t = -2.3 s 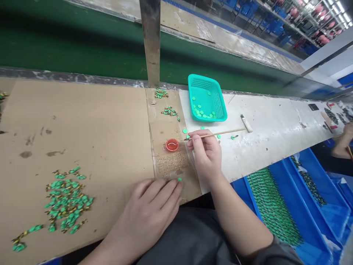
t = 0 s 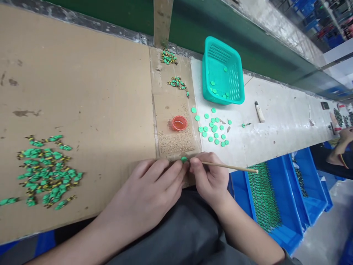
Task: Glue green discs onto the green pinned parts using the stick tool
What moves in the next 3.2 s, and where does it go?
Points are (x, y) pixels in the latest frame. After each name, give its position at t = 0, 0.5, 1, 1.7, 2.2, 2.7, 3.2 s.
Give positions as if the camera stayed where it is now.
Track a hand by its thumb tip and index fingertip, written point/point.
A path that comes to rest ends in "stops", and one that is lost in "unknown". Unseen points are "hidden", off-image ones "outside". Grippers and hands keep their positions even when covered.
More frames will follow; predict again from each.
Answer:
thin wooden stick tool: (222, 166) (219, 168) (232, 129) (212, 113) (226, 166) (220, 165) (226, 159)
right hand: (193, 160)/(192, 169) (190, 160)/(190, 169) (197, 129)/(197, 138) (185, 114)/(188, 129) (196, 162)/(196, 171) (192, 160)/(192, 170) (201, 155)/(199, 165)

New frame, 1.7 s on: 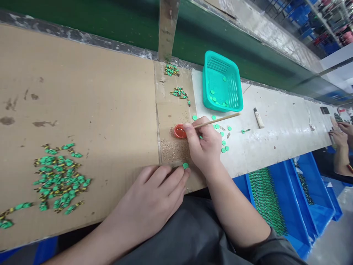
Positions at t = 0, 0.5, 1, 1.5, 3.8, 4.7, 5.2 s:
thin wooden stick tool: (212, 121) (226, 172) (221, 171) (227, 165) (232, 186) (224, 166) (217, 170)
left hand: (182, 188)/(187, 172) (181, 189)/(190, 171) (181, 188)/(189, 173) (183, 186)/(191, 171) (91, 219)/(89, 209) (187, 173)/(187, 171) (185, 176)/(186, 174)
right hand: (187, 123)/(190, 136) (197, 168)/(198, 177) (194, 166)/(194, 176) (202, 161)/(201, 171) (230, 176)/(217, 158) (220, 171)/(215, 173) (214, 177)/(207, 177)

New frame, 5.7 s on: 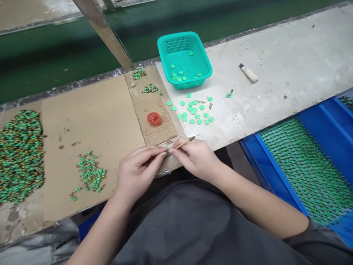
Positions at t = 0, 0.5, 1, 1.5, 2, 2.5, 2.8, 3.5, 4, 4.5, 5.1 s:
thin wooden stick tool: (184, 144) (181, 146) (181, 148) (174, 151) (182, 139) (173, 139) (167, 139) (186, 144) (185, 145) (176, 145) (203, 138)
green and gold pinned part: (167, 150) hidden hidden hidden (167, 150) (168, 150) (168, 150) (170, 151) hidden hidden (159, 150)
left hand: (163, 154)/(167, 154) (162, 155)/(166, 154) (163, 155)/(168, 154) (161, 155)/(166, 155) (162, 154)/(167, 152) (163, 154)/(167, 153) (163, 153)/(167, 153) (165, 155)/(169, 155) (165, 154)/(168, 157) (165, 154)/(166, 159) (155, 149)/(157, 151)
right hand: (169, 151)/(168, 157) (168, 151)/(169, 158) (167, 152)/(172, 161) (165, 152)/(169, 160) (168, 147)/(169, 153) (164, 148)/(166, 153) (163, 147)/(166, 153) (172, 151)/(173, 157) (169, 151)/(172, 158) (167, 150)/(172, 158) (189, 143)/(189, 149)

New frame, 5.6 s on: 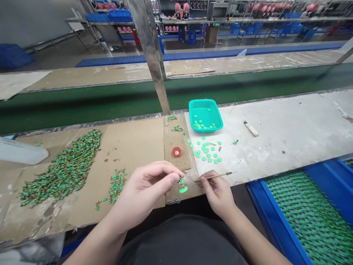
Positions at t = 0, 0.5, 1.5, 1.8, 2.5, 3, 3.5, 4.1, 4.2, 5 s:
thin wooden stick tool: (213, 177) (232, 183) (246, 185) (244, 180) (224, 171) (199, 148) (196, 143) (188, 148) (188, 147) (194, 169)
green disc: (184, 189) (209, 165) (233, 142) stops
green and gold pinned part: (181, 182) (209, 161) (234, 141) stops
left hand: (180, 173)/(182, 182) (225, 144)/(220, 147) (224, 137)/(220, 139) (222, 146)/(220, 148) (175, 184)/(178, 182) (175, 189)/(180, 180) (174, 191)/(179, 184) (175, 196)/(180, 185) (175, 196)/(180, 185) (177, 193)/(179, 181)
right hand: (202, 177)/(200, 183) (220, 185)/(218, 190) (240, 186)/(236, 190) (242, 191)/(233, 189) (230, 165)/(216, 171) (190, 146)/(191, 150) (182, 145)/(184, 148) (175, 148)/(179, 155) (175, 148)/(179, 155) (179, 167)/(180, 173)

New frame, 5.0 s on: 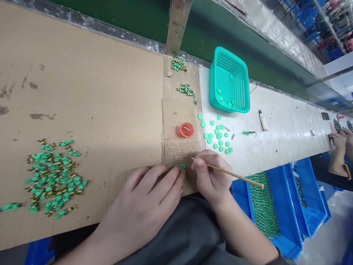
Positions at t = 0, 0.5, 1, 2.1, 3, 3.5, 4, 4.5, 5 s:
thin wooden stick tool: (226, 172) (232, 181) (224, 187) (222, 128) (221, 166) (218, 166) (222, 187) (219, 183) (229, 171)
right hand: (196, 160)/(194, 169) (200, 169)/(199, 176) (197, 175)/(195, 182) (197, 125)/(198, 137) (195, 156)/(193, 165) (194, 157)/(192, 166) (195, 177)/(193, 182) (193, 173)/(191, 181) (205, 164)/(201, 174)

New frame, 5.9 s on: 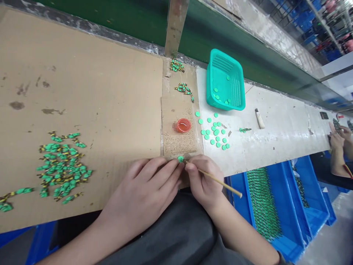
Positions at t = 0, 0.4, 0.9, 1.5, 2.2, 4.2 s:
thin wooden stick tool: (212, 178) (238, 176) (245, 180) (247, 188) (232, 184) (245, 182)
green disc: (181, 158) (181, 160) (188, 166) (187, 176) stops
left hand: (176, 181)/(181, 170) (177, 179)/(185, 166) (177, 181)/(184, 170) (170, 190)/(173, 186) (35, 179)/(15, 154) outside
right hand: (190, 165)/(186, 171) (214, 165)/(209, 170) (223, 173)/(217, 180) (222, 182)/(217, 184) (208, 182)/(202, 182) (224, 182)/(211, 182)

